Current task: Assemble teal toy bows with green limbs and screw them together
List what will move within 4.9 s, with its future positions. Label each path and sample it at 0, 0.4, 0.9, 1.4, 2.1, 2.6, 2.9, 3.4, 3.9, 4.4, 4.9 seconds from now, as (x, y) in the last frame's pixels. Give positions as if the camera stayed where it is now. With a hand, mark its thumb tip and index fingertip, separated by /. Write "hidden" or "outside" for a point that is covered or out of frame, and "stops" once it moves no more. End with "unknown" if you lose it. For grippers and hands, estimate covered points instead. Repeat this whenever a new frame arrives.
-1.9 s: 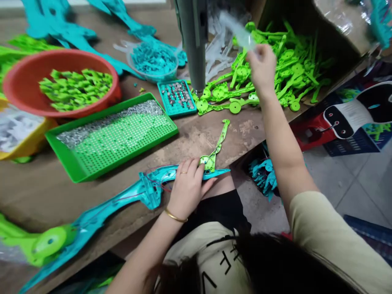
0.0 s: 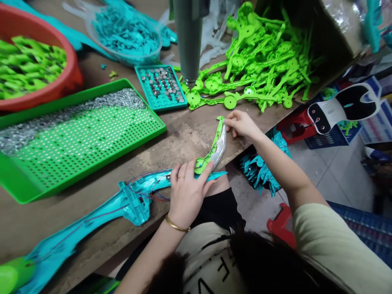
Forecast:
green limb base half: (214, 145) (215, 145) (215, 147) (215, 145) (213, 145) (214, 145) (215, 144) (219, 145) (222, 139) (222, 132) hidden
clear plastic limb insert: (220, 147) (218, 150) (220, 149) (220, 148) (219, 148) (219, 147) (220, 147) (222, 149) (224, 145) (225, 141) (226, 138)
green limb cover half: hidden hidden hidden hidden hidden hidden (287, 69) (280, 113) (218, 153) (216, 148) (216, 148)
left hand: (212, 179)/(212, 162) (211, 180)/(210, 162) (210, 179)/(210, 161) (209, 179)/(209, 162) (209, 179)/(208, 162) (209, 178)/(208, 161) (210, 179)/(209, 161) (220, 178)/(212, 164) (210, 169)/(198, 154) (197, 186)/(190, 170) (198, 186)/(192, 170)
right hand: (223, 122)/(228, 121) (224, 123)/(225, 120) (224, 108)/(230, 94) (235, 84)/(233, 79) (281, 67)/(282, 68) (269, 67)/(268, 73) (276, 67)/(276, 67) (274, 103)/(273, 103) (213, 194)/(202, 165) (210, 181)/(199, 157) (208, 183)/(197, 159)

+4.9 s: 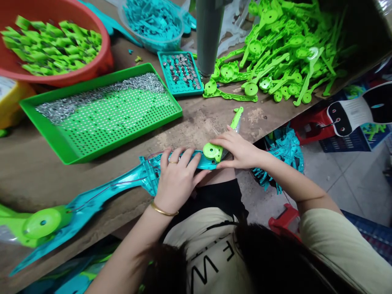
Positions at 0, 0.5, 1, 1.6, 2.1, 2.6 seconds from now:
teal bow half with red wiring: (149, 174) (151, 173) (150, 172) (158, 167) (162, 171) (162, 171)
clear plastic limb insert: (238, 126) (239, 126) (238, 126) (232, 141) (237, 137) (234, 146)
green limb cover half: (227, 136) (227, 136) (228, 136) (228, 136) (233, 131) (240, 127)
left hand: (207, 170)/(202, 154) (209, 167)/(202, 150) (211, 169)/(204, 148) (218, 169)/(219, 154) (228, 160)/(225, 152) (235, 142)/(229, 146)
right hand: (217, 168)/(208, 145) (217, 165)/(209, 146) (217, 166)/(211, 148) (235, 115)/(236, 107) (243, 105)/(246, 103) (232, 136)/(230, 134)

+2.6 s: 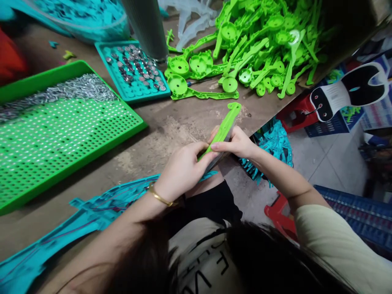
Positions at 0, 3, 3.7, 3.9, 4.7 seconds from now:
teal bow half with red wiring: (101, 214) (101, 214) (101, 214) (101, 214) (94, 223)
clear plastic limb insert: (216, 158) (219, 152) (226, 151) (221, 151) (206, 158)
green limb cover half: (220, 135) (214, 150) (222, 149) (216, 149) (196, 160)
left hand: (216, 154)/(212, 157) (177, 181)/(174, 174) (206, 176)/(203, 165) (206, 174)/(203, 163) (137, 199)/(133, 188)
right hand: (211, 149)/(211, 144) (217, 95)/(225, 107) (227, 106)/(225, 118) (218, 98)/(219, 111) (164, 212)/(161, 195)

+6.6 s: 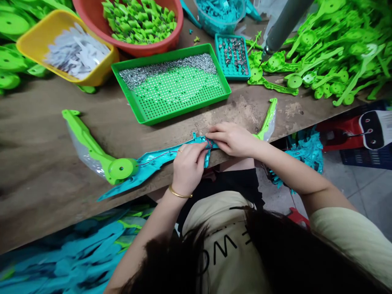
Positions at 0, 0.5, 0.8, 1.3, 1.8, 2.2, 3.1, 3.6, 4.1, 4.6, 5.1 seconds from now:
teal bow half with red wiring: (199, 147) (201, 146) (201, 146) (202, 144) (203, 142) (203, 143) (204, 145) (205, 147) (204, 145) (205, 145) (209, 143)
left hand: (206, 151)/(209, 144) (214, 149)/(214, 145) (213, 144)/(212, 145) (211, 144)/(216, 141) (210, 144)/(215, 142) (209, 143)/(211, 144) (208, 150)/(210, 148) (209, 149)/(211, 146) (213, 145)/(214, 141) stops
right hand: (214, 142)/(204, 138) (221, 137)/(213, 136) (221, 142)/(219, 142) (218, 138)/(218, 138) (218, 137)/(218, 138) (213, 145)/(211, 143) (211, 147)/(210, 148) (218, 143)/(213, 140) (224, 142)/(221, 139) (225, 147)/(221, 139) (239, 144)/(237, 145)

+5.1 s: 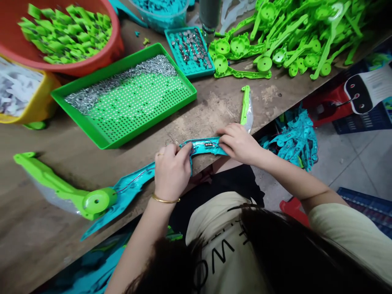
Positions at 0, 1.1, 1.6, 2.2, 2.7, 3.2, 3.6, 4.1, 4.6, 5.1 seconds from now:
teal bow half with red wiring: (181, 154) (181, 154) (182, 154) (181, 154) (182, 153) (183, 154) (183, 155) (185, 155) (189, 149) (186, 155)
left hand: (189, 152)/(191, 145) (190, 150)/(190, 143) (190, 154)/(201, 146) (190, 154)/(204, 150) (189, 153)/(204, 143) (199, 159)/(193, 145) (199, 157)/(195, 146) (185, 166)/(183, 160) (198, 161)/(195, 152) (3, 232)/outside
right hand: (220, 144)/(219, 145) (216, 150)/(213, 153) (216, 149)/(211, 150) (219, 151)/(212, 152) (223, 158)/(216, 147) (222, 147)/(222, 149) (225, 148)/(223, 150) (215, 151)/(212, 147) (206, 151)/(201, 147) (194, 147)/(188, 139)

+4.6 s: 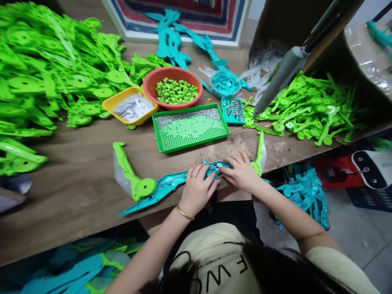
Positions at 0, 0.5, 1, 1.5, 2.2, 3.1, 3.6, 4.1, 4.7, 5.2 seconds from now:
teal bow half with red wiring: (209, 171) (208, 174) (208, 179) stops
teal bow cover half: (170, 42) (170, 42) (166, 41) (127, 37) outside outside outside outside (6, 47) (95, 117)
small green plastic peg: hidden hidden hidden hidden (167, 87) (143, 107) (125, 153) (122, 155) (116, 157) (174, 169)
left hand: (216, 181)/(216, 173) (115, 181)/(116, 167) (114, 145)/(120, 142) (123, 115)/(134, 120) (97, 135)/(84, 114) (34, 130)/(94, 124) (62, 136)/(106, 127) unknown
right hand: (224, 175)/(220, 171) (219, 168)/(215, 162) (175, 61)/(180, 62) unknown

